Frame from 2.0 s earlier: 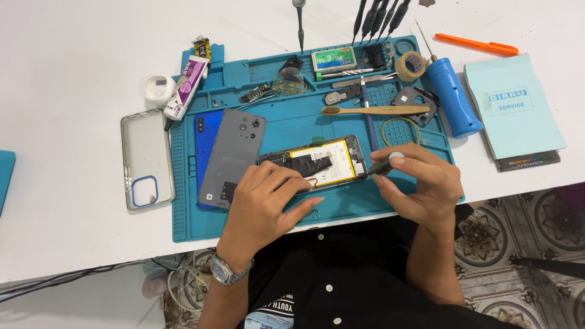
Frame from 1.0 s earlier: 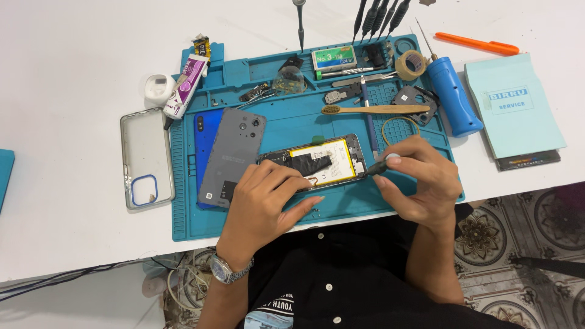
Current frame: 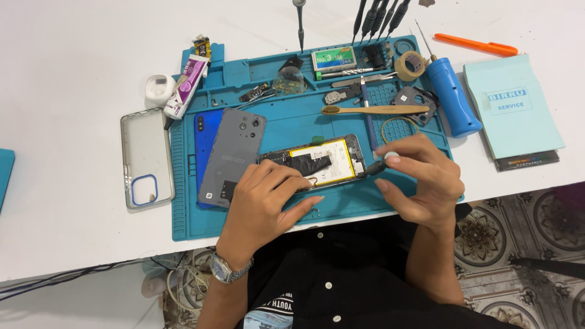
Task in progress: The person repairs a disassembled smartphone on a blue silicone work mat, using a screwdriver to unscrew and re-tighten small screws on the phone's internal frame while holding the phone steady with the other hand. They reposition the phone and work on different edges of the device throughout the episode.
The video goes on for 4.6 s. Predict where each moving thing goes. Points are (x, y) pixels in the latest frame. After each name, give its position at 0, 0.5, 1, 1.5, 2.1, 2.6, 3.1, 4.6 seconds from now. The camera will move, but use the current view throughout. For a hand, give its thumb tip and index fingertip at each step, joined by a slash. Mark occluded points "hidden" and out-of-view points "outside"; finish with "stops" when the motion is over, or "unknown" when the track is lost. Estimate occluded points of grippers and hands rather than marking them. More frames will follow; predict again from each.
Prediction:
dark grey precision screwdriver: (377, 167) (378, 167) (381, 163) (360, 204) (356, 200) (358, 201) (361, 192) (352, 203)
left hand: (320, 202)/(305, 187) (320, 202)/(305, 186) (319, 232)/(312, 207) (325, 244)/(310, 216) (324, 244)/(310, 216) (321, 225)/(313, 210) (317, 208)/(310, 200) (304, 203)/(308, 195)
right hand: (376, 178)/(391, 154) (376, 176)/(392, 152) (376, 175)/(396, 151) (369, 207)/(386, 191) (367, 202)/(390, 193) (371, 203)/(396, 192) (373, 193)/(394, 179) (363, 205)/(388, 194)

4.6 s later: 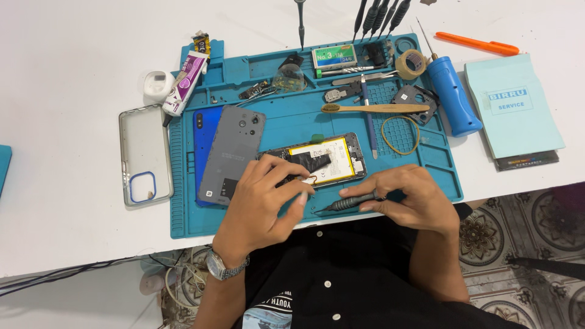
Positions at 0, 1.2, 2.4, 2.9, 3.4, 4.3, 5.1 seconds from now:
dark grey precision screwdriver: (351, 202) (355, 199) (365, 192) (362, 196) (362, 196) (389, 171) (387, 170)
left hand: (303, 201)/(307, 193) (318, 218)/(315, 208) (319, 216)/(313, 202) (318, 215)/(314, 206) (319, 215)/(316, 206) (319, 217)/(310, 200) (319, 216)/(312, 198)
right hand: (362, 203)/(388, 193) (367, 204)/(390, 192) (379, 189)/(404, 175) (375, 198)/(399, 184) (374, 198)/(398, 184) (399, 170)/(422, 158) (395, 155)/(423, 146)

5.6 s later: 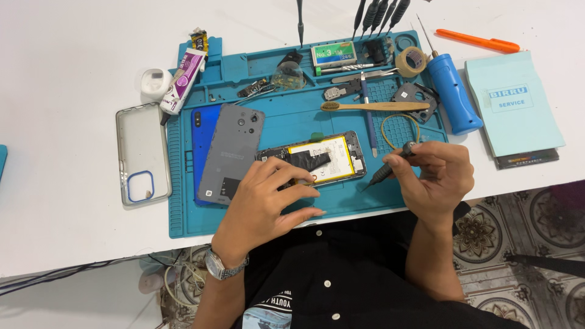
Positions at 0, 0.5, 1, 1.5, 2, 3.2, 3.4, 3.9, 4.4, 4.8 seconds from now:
dark grey precision screwdriver: (386, 170) (384, 170) (380, 174) (378, 174) (379, 177) (384, 165) (383, 172) (347, 195) stops
right hand: (395, 154)/(421, 145) (395, 160)/(418, 151) (392, 167)/(411, 157) (388, 162)/(406, 151) (389, 162)/(407, 152) (396, 144)/(413, 138) (396, 156)/(412, 147) (364, 191)/(370, 179) (360, 198)/(366, 183) (362, 199)/(370, 184)

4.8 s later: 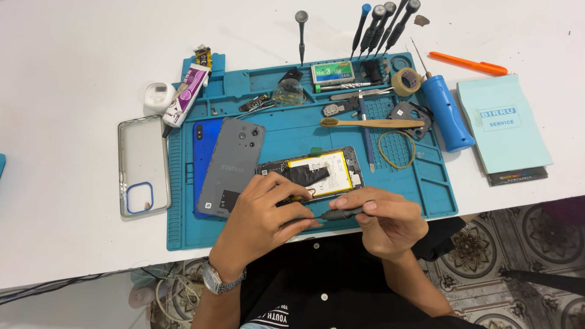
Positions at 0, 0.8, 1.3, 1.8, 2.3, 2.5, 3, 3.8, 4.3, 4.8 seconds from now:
dark grey precision screwdriver: (343, 213) (339, 214) (340, 215) (340, 215) (385, 176) (380, 179) (381, 183) (372, 181) stops
left hand: (315, 228)/(307, 217) (316, 229)/(306, 216) (316, 230)/(305, 217) (316, 233)/(309, 212) (321, 241)/(310, 212) stops
right hand: (361, 214)/(369, 200) (359, 216)/(366, 202) (357, 216)/(366, 205) (356, 216)/(362, 205) (401, 171)/(422, 165) (390, 176)/(410, 169) (390, 180)/(412, 177) (369, 188)/(388, 173) (369, 192)/(387, 175) (367, 193)/(390, 174)

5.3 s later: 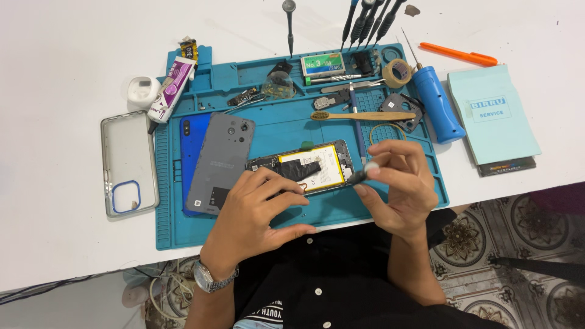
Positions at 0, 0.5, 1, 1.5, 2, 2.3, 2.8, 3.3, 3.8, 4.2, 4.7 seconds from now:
dark grey precision screwdriver: (359, 176) (358, 176) (358, 177) (360, 177) (359, 174) (362, 178) (352, 186) (336, 190) (341, 200) stops
left hand: (314, 234)/(302, 205) (314, 234)/(302, 207) (315, 234)/(303, 205) (315, 235)/(304, 201) (314, 233)/(302, 201) (314, 234)/(302, 203) (311, 234)/(299, 207) (312, 232)/(297, 210) (307, 220)/(301, 205) stops
right hand: (354, 185)/(374, 168) (353, 186)/(370, 170) (348, 186)/(371, 162) (350, 187)/(371, 164) (351, 184)/(374, 160) (352, 182)/(373, 164) (353, 191)/(381, 166) (340, 199)/(358, 176) (346, 208)/(367, 184) (344, 210)/(364, 186) (342, 211)/(363, 188)

